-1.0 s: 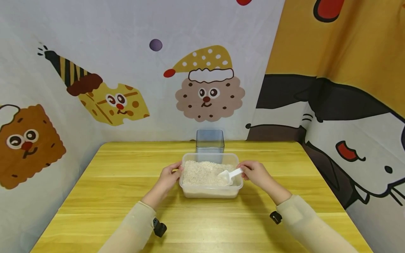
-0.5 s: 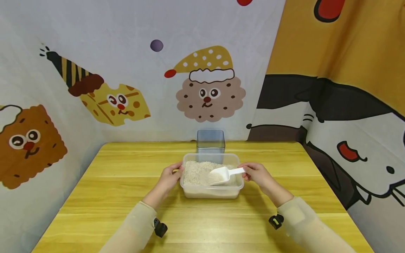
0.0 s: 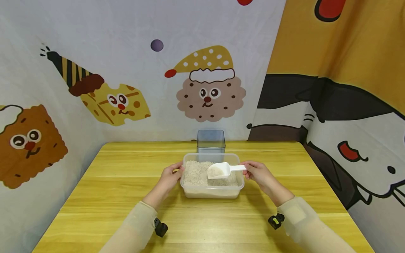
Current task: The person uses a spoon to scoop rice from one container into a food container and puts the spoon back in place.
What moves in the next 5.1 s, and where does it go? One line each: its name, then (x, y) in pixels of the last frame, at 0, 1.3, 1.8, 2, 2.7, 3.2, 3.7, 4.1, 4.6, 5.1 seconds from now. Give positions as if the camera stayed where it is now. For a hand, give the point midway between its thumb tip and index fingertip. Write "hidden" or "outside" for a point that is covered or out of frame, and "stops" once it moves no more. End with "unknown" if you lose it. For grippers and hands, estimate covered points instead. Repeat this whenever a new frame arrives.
white plastic scoop: (225, 169) (226, 160) (226, 150) (226, 145) (226, 136) (227, 136) (226, 137) (227, 137) (225, 137) (223, 136)
right hand: (244, 165) (246, 159) (245, 150) (246, 145) (246, 136) (246, 134) (244, 132) (244, 132) (241, 130) (232, 132)

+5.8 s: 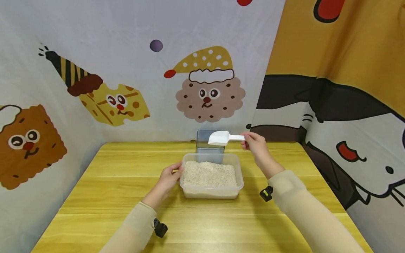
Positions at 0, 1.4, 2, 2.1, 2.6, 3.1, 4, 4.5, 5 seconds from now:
white plastic scoop: (225, 138) (230, 164) (230, 168) (230, 168) (232, 175) (229, 175) (224, 171) (224, 168) (226, 163)
right hand: (244, 135) (239, 161) (237, 167) (237, 167) (242, 166) (241, 167) (242, 166) (244, 165) (246, 161)

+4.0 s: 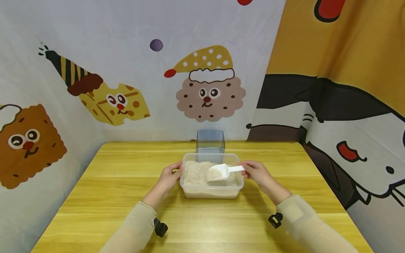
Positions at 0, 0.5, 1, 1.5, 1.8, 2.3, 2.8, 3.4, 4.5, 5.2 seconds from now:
white plastic scoop: (224, 171) (225, 168) (226, 163) (225, 156) (226, 148) (224, 141) (223, 138) stops
right hand: (242, 166) (244, 164) (246, 161) (245, 153) (245, 147) (244, 139) (242, 137) (241, 136) (232, 134) (234, 133)

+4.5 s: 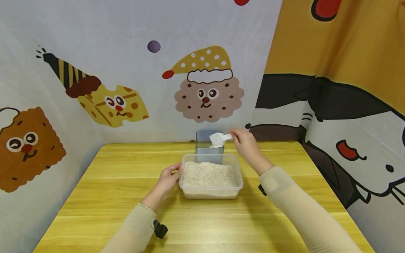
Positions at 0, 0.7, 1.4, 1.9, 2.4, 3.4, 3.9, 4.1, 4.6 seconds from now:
white plastic scoop: (220, 139) (219, 139) (221, 143) (221, 154) (220, 164) (217, 170) (213, 170) stops
right hand: (230, 134) (232, 133) (241, 140) (240, 149) (234, 159) (228, 163) (224, 163) stops

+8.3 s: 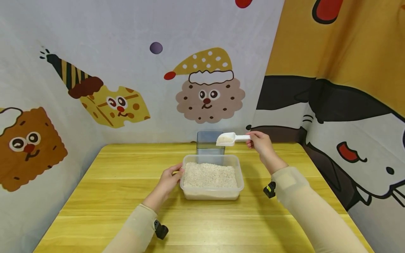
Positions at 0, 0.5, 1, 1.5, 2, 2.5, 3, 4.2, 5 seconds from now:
white plastic scoop: (231, 138) (232, 138) (230, 137) (227, 136) (224, 136) (227, 138) (228, 142) (230, 169) (226, 174)
right hand: (250, 134) (250, 132) (247, 129) (240, 128) (238, 129) (247, 136) (248, 140) (241, 162) (238, 167)

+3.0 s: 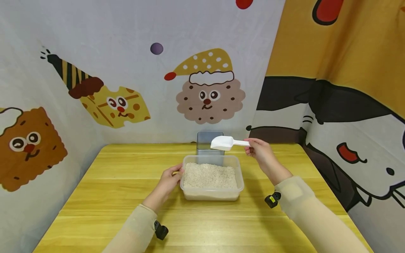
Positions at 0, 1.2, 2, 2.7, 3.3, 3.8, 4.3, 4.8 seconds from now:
white plastic scoop: (228, 143) (230, 169) (226, 175) (217, 174) (212, 173) (212, 172) (212, 167) (216, 164)
right hand: (248, 141) (241, 162) (238, 167) (228, 166) (225, 166) (226, 165) (230, 161) (234, 160)

